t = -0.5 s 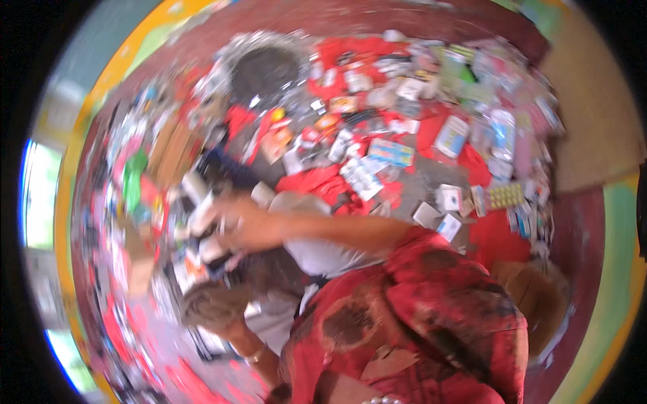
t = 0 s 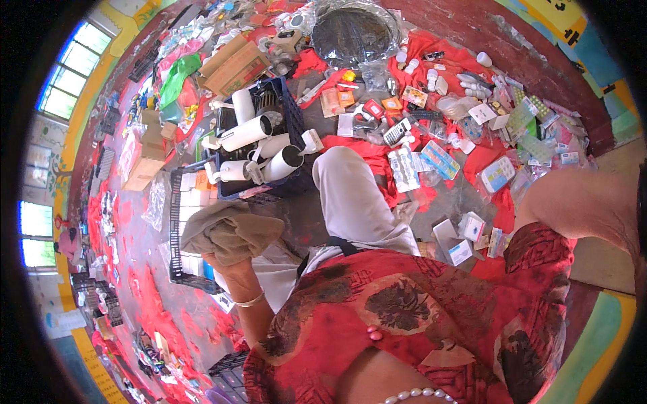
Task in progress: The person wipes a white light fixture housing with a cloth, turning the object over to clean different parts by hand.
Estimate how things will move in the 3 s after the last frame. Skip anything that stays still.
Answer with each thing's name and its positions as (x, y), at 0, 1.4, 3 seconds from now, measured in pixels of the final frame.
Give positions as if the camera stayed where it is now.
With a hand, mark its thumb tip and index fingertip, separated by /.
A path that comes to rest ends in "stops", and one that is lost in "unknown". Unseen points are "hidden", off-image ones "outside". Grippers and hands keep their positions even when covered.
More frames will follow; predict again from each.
gray-brown cloth: (231, 231) (229, 262) (332, 110)
left hand: (195, 237)/(205, 214) (221, 255)/(223, 253) (203, 270)/(208, 258)
right hand: (544, 363)/(560, 378) (440, 205)/(414, 117) (341, 97)/(324, 111)

